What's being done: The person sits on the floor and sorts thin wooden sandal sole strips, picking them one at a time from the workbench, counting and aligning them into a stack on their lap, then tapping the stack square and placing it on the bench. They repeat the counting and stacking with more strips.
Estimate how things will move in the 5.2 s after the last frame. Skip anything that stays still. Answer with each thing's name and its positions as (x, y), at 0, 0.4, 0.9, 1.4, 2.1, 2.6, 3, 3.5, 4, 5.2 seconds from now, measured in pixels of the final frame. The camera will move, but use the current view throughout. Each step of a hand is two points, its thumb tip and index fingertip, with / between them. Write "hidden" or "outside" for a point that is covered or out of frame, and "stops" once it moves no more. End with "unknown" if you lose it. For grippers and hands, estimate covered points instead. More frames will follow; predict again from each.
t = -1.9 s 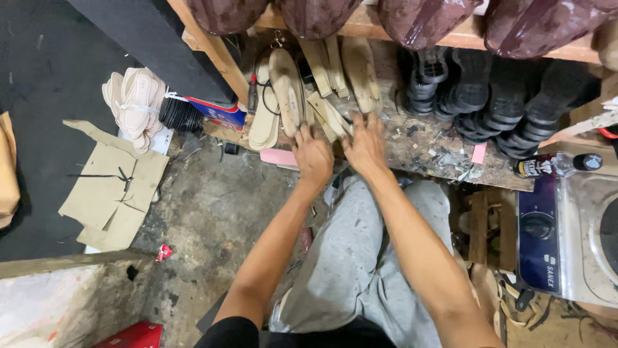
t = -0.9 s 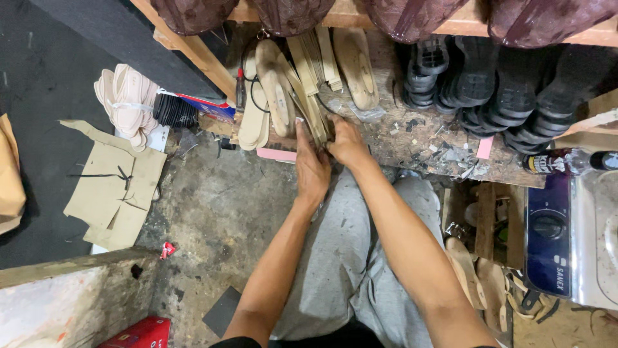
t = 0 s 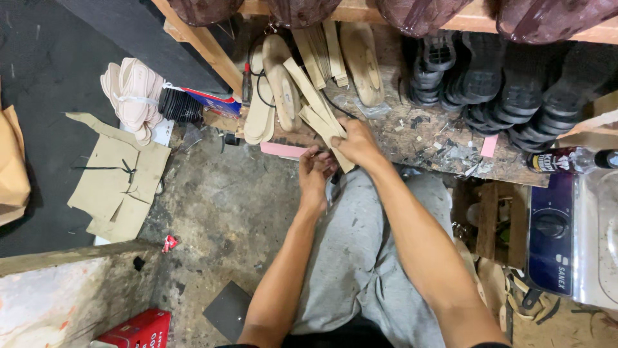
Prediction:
bundle of thin tan strips: (321, 116) (340, 158) (386, 271) (355, 261) (354, 251) (351, 248) (348, 246) (350, 245) (344, 240) (365, 246)
left hand: (322, 159)/(316, 150) (326, 159)/(339, 150) (388, 277)/(399, 273) (352, 257)/(368, 241) (357, 241)/(366, 238) (353, 243)/(360, 233) (355, 246)/(358, 234) (358, 249)/(357, 231) (345, 236)/(356, 231) (368, 247)/(368, 232)
right hand: (333, 140)/(334, 125) (345, 174)/(341, 164) (432, 240)/(435, 226) (470, 239)/(487, 218) (407, 264)/(431, 245) (432, 249)/(437, 229) (425, 239)/(427, 229) (427, 262)/(443, 248) (430, 245)/(437, 228) (372, 270)/(387, 241)

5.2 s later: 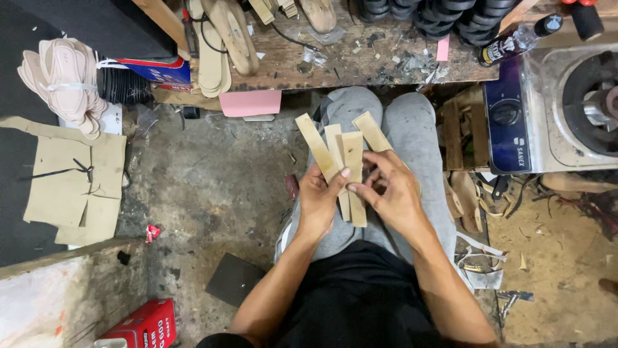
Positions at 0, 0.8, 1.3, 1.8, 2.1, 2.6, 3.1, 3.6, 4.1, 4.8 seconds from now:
bundle of thin tan strips: (343, 169) (374, 139) (369, 148) (374, 145) (372, 146) (400, 137) (390, 165) (346, 150) (342, 129) (320, 15)
left hand: (346, 171)/(344, 158) (321, 165)/(323, 142) (351, 175)/(351, 164) (363, 180)/(361, 160) (379, 171)/(381, 159) (375, 164)/(380, 146) (381, 168)/(385, 161) (352, 149)/(348, 132) (355, 144)/(359, 130) (300, 59)/(278, 36)
right hand: (353, 187)/(362, 157) (382, 177)/(383, 152) (374, 180)/(376, 160) (374, 186)/(380, 165) (390, 172)/(396, 152) (456, 163)/(463, 144) (420, 163)/(420, 147) (438, 189)/(460, 144) (367, 172)/(361, 169) (346, 51)/(347, 61)

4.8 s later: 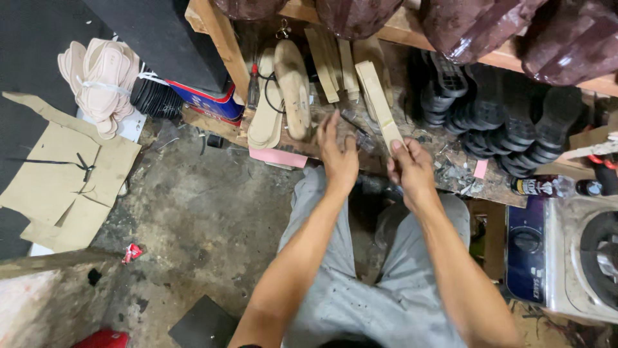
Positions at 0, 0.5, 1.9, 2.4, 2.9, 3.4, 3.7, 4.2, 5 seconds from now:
bundle of thin tan strips: (380, 106) (361, 73) (358, 69) (348, 71) (343, 72) (345, 71) (349, 66) (360, 73) (360, 73)
stack of thin tan strips: (323, 65) (322, 75) (330, 71) (331, 73) (332, 71) (333, 70) (335, 65) (341, 70) (341, 70)
left hand: (349, 136)/(335, 112) (323, 98)/(302, 79) (336, 92)/(334, 79) (329, 90)/(323, 74) (332, 79)/(328, 73) (337, 77)/(330, 71) (337, 73)/(328, 65) (352, 121)/(351, 99) (448, 239)/(457, 236)
right hand: (395, 144)/(393, 152) (362, 81)/(362, 88) (359, 73)/(356, 82) (344, 73)/(341, 82) (339, 82)/(338, 82) (344, 85)/(348, 72) (350, 82)/(354, 62) (418, 151)/(422, 146) (460, 251)/(512, 233)

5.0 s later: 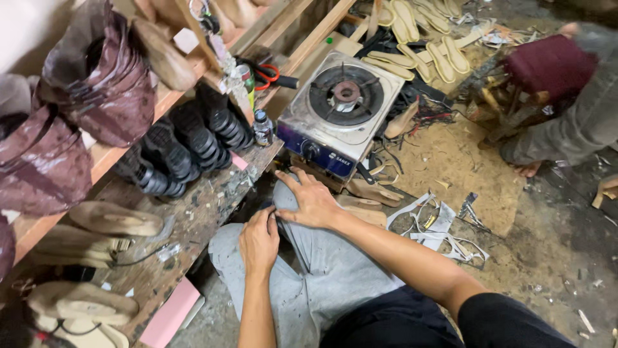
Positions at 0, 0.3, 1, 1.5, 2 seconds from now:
left hand: (270, 217)/(271, 208) (278, 202)/(272, 185) (278, 207)/(280, 197) (268, 215)/(264, 200) (271, 210)/(269, 199)
right hand: (278, 214)/(278, 171) (279, 190)/(281, 177) (285, 203)/(288, 174) (266, 200)/(269, 188) (269, 192)/(274, 185)

